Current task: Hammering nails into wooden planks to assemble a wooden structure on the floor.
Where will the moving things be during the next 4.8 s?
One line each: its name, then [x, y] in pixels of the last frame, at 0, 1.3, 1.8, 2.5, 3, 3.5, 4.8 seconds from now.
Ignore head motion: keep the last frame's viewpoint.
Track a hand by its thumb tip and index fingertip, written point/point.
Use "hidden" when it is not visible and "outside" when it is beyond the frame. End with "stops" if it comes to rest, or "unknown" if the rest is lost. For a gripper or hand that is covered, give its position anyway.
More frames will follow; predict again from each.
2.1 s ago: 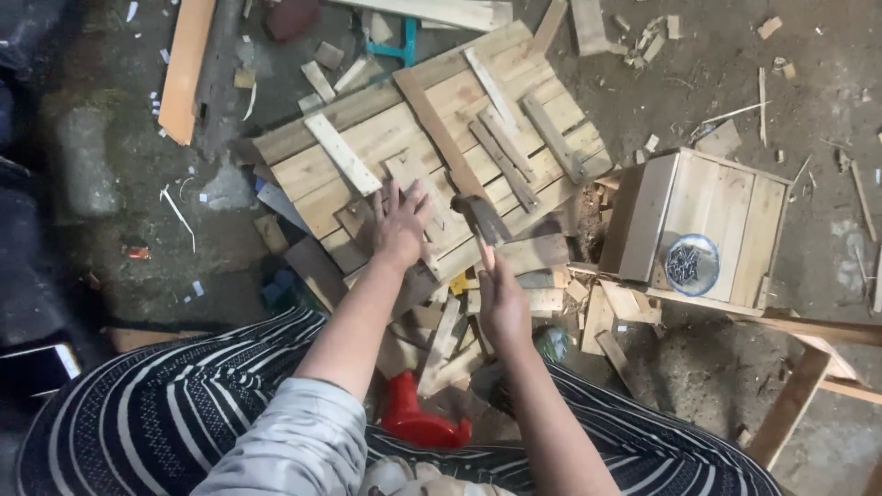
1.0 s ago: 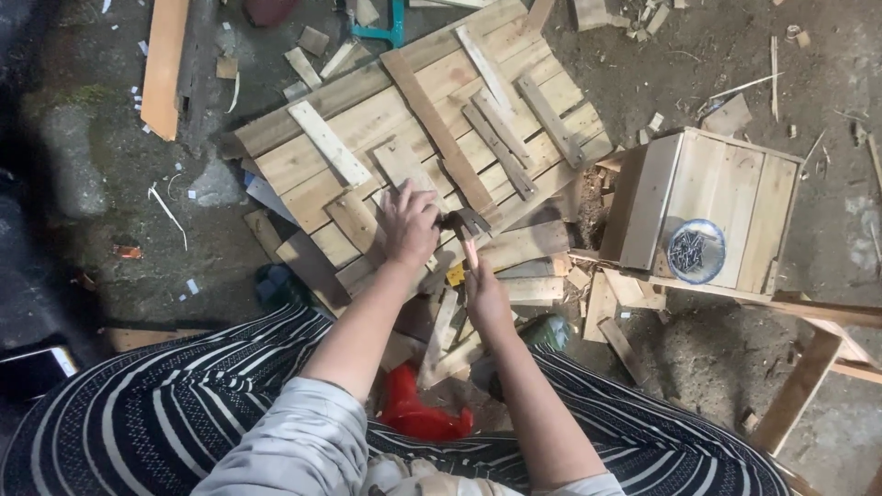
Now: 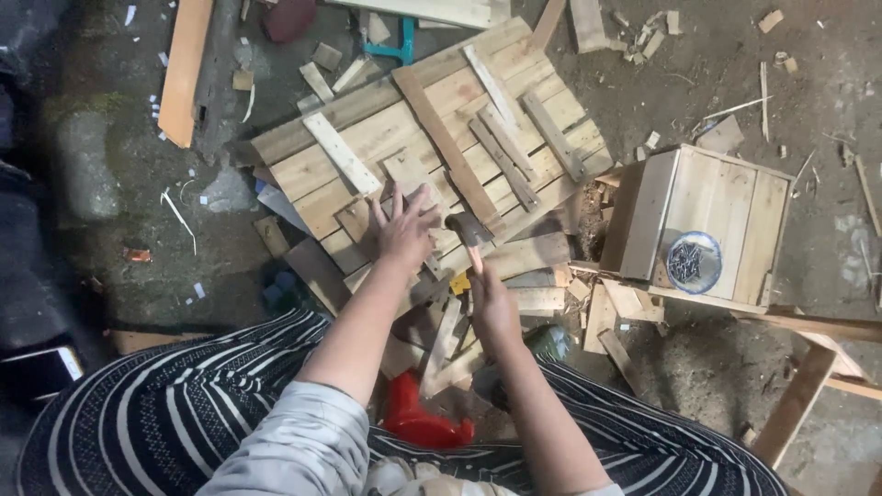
claw hammer: [477, 259] [478, 285] [477, 281] [473, 282] [480, 266] [490, 265] [482, 262]
left hand: [431, 240]/[439, 212] [448, 230]/[445, 202] unknown
right hand: [472, 283]/[474, 271] [471, 302]/[481, 282] [467, 303]/[475, 292] [462, 295]/[469, 294] [472, 288]/[479, 281] [475, 279]/[484, 273] [473, 276]/[482, 261]

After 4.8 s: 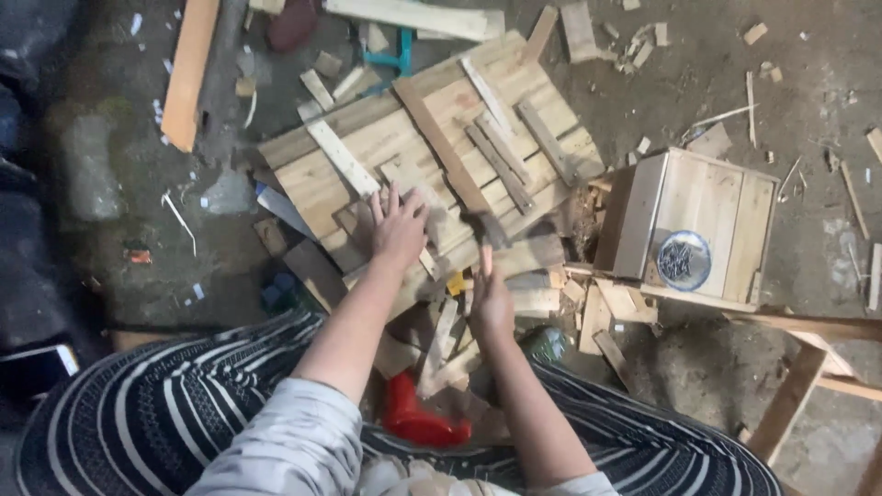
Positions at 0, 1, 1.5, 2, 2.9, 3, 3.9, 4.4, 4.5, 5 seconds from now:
claw hammer: [487, 260] [492, 281] stops
short wide pale wooden slat: [418, 197] [429, 195] [439, 198] [454, 185] [455, 184] [454, 184] [433, 185] [423, 190] stops
left hand: [426, 239]/[425, 210] [432, 213]/[410, 180] [448, 196]/[421, 171] [454, 200]/[435, 188] [484, 214]/[497, 201] [483, 215]/[491, 206] [455, 231]/[445, 209] [443, 228]/[439, 223] stops
right hand: [477, 274]/[486, 260] [481, 297]/[488, 295] stops

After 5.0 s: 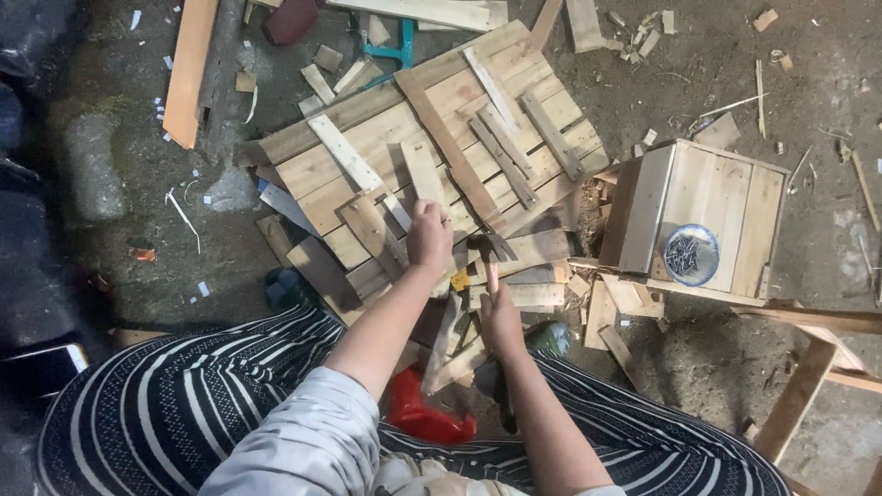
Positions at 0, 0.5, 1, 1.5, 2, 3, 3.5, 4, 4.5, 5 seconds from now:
claw hammer: [493, 278] [493, 279] [493, 280] [493, 281] [494, 281] [493, 279] [493, 279] [497, 264] stops
short wide pale wooden slat: [429, 186] [412, 175] [412, 179] [411, 180] [412, 180] [432, 193] stops
left hand: [447, 224]/[444, 223] [429, 206]/[428, 204] [435, 212]/[435, 201] [427, 210]/[428, 199] [433, 214]/[432, 215] [443, 223]/[441, 222] [436, 209]/[436, 203] [434, 215]/[437, 205] [429, 226]/[436, 206] [425, 219]/[436, 204]
right hand: [485, 294]/[490, 294] [481, 295]/[488, 292] [480, 294]/[488, 293] [483, 294]/[490, 293] [481, 297]/[488, 294] [484, 293]/[490, 291] [483, 296]/[490, 292] [489, 281]/[494, 274] [486, 274]/[493, 271] [481, 274]/[488, 255]

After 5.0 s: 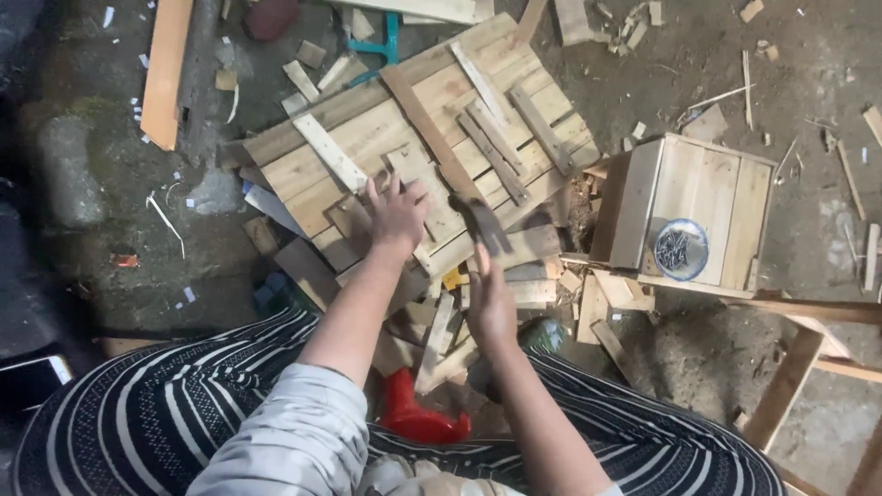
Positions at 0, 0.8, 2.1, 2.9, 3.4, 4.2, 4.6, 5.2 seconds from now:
claw hammer: [484, 259] [518, 296] [519, 310] [425, 169] [439, 166] [539, 218] [491, 232] [502, 211]
wooden plank panel: [420, 156] [420, 156] [420, 156] [420, 156] [420, 156] [421, 173] [449, 190] [447, 188]
short wide pale wooden slat: [425, 192] [428, 192] [427, 198] [419, 186] [423, 191] [438, 196] [460, 213] [459, 211]
left hand: [415, 217]/[426, 201] [416, 191]/[413, 173] [397, 167]/[389, 157] [418, 212]/[409, 188] [420, 214]/[410, 190] [305, 204]/[298, 205] [352, 249]/[349, 254] [339, 245]/[333, 251]
right hand: [472, 272]/[479, 252] [502, 303]/[493, 287] [500, 324]/[498, 308] [429, 198]/[428, 161] [437, 195]/[445, 156] [534, 231]/[556, 203] [483, 243]/[504, 202] [491, 231]/[517, 189]

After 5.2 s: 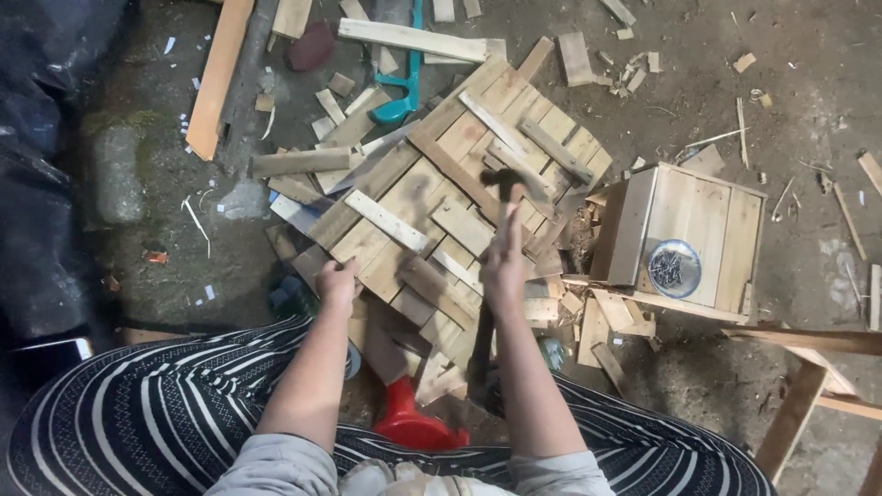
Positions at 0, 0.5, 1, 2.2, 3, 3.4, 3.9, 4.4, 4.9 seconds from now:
claw hammer: [506, 227] [481, 240] [482, 241] [533, 293] [547, 289] [548, 287] [481, 237] [567, 276] [554, 282]
wooden plank panel: [458, 209] [458, 210] [460, 203] [469, 189] stops
left hand: [354, 257]/[347, 264] [359, 264]/[345, 271] [360, 265]/[341, 272] [481, 259]/[493, 241] [479, 259]/[491, 244] [478, 259]/[488, 245] [388, 215]/[382, 197] [428, 226]/[428, 213] [478, 256]/[482, 246]
right hand: [496, 245]/[520, 207] [478, 251]/[496, 215] [476, 252]/[492, 216] [519, 312]/[543, 279] [530, 304]/[555, 273] [532, 304]/[556, 270] [478, 245]/[493, 215] [548, 297]/[587, 262] [536, 296]/[567, 269]

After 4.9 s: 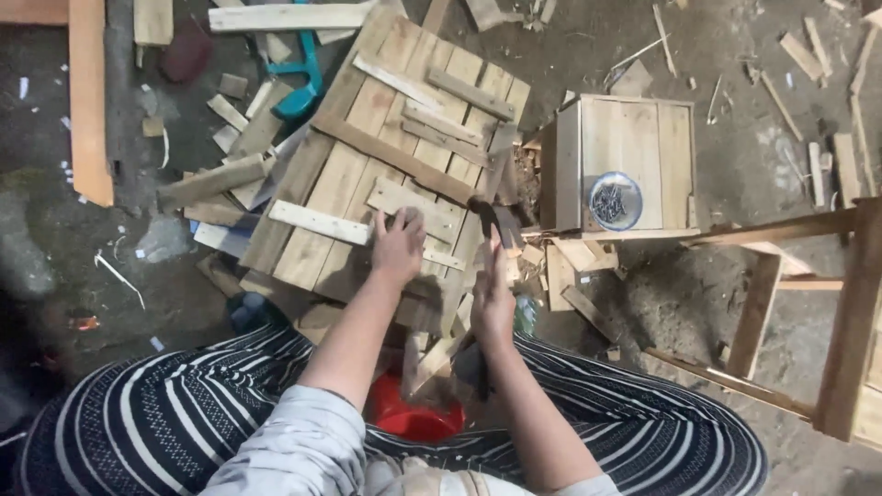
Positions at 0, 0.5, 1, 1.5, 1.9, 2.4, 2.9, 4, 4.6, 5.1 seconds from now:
claw hammer: [492, 255] [489, 258] [523, 256] [548, 309] [604, 313] [594, 300] [560, 296] [520, 282] [446, 290] [431, 295]
wooden plank panel: [391, 174] [391, 174] [392, 177] [389, 174] [391, 178] [384, 148] [333, 22] [250, 120] [284, 149] [268, 156]
short wide pale wooden slat: [413, 209] [413, 209] [414, 213] [418, 210] [426, 195] [420, 138] hidden hidden hidden hidden
left hand: [419, 246]/[422, 234] [417, 251]/[424, 234] [435, 330]/[446, 279] [431, 309]/[452, 284] [453, 301]/[461, 277] [427, 234]/[448, 218] [286, 147]/[255, 107] [144, 203]/[118, 195] [201, 266]/[198, 257] [172, 260]/[190, 251]
right hand: [478, 274]/[502, 239] [475, 271]/[499, 237] [511, 273]/[542, 240] [526, 324]/[569, 284] [567, 320]/[616, 289] [560, 318]/[605, 282] [533, 317]/[562, 281] [496, 307]/[525, 271] [445, 297]/[446, 276] [383, 236]/[398, 244]

